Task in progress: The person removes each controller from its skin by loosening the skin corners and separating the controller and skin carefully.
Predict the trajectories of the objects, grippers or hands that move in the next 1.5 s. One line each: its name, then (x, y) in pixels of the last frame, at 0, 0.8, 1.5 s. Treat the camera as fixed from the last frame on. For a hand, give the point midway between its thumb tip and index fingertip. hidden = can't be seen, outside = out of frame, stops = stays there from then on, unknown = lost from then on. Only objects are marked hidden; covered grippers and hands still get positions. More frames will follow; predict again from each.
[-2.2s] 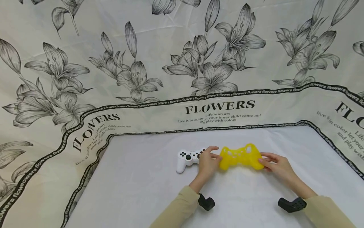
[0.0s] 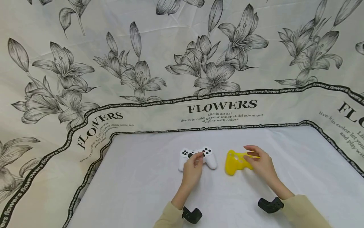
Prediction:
left hand: (207, 155) (186, 155) (187, 162)
right hand: (250, 150) (229, 152) (222, 158)

